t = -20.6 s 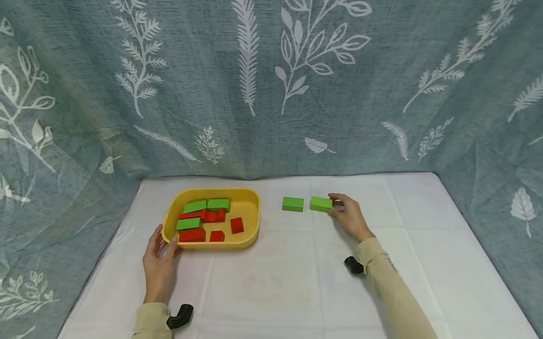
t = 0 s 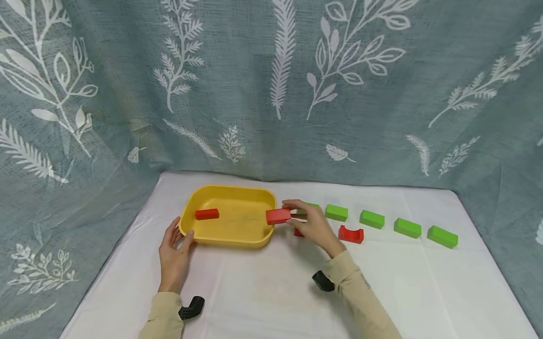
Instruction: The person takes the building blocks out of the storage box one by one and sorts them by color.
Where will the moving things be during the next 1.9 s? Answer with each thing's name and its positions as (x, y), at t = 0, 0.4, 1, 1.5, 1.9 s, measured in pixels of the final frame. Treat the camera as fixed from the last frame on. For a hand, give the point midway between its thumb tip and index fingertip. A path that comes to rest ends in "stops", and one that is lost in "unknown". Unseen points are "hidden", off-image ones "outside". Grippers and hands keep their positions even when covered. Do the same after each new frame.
red rectangular block: (278, 216) (372, 226) (390, 239) stops
right hand: (274, 212) (362, 223) (381, 236) (381, 231) (316, 214)

